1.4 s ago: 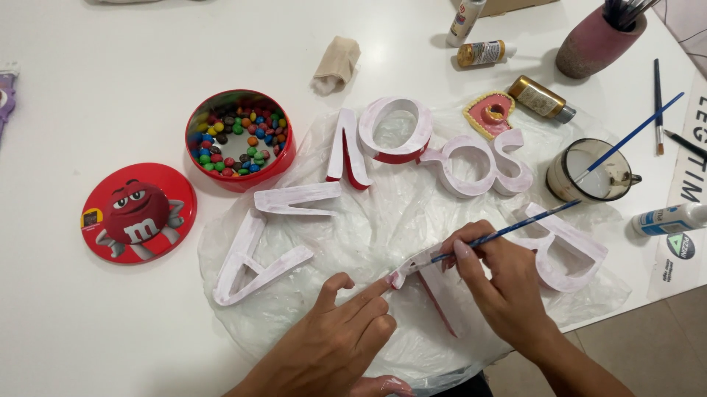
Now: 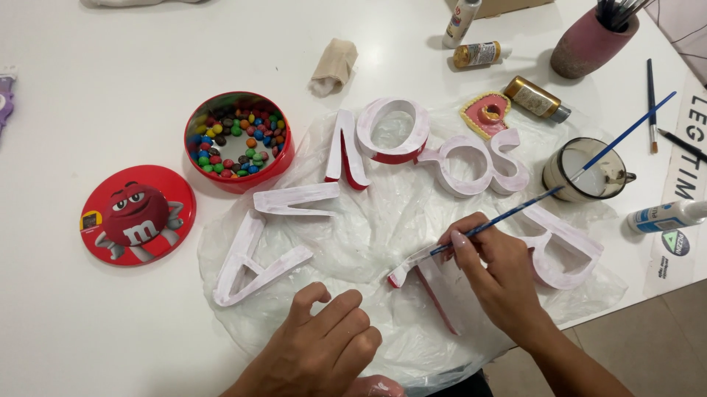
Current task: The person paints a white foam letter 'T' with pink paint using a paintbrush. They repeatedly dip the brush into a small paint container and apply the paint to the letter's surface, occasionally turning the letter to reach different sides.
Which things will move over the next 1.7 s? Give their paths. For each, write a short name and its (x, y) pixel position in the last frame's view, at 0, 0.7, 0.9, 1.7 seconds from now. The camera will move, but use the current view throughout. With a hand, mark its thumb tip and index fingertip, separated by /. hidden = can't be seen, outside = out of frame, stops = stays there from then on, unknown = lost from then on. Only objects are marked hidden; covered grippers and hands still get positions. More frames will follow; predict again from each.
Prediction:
right hand: (457, 234)/(444, 248) (452, 230)/(437, 244) (440, 240)/(426, 254) (440, 245)/(427, 258)

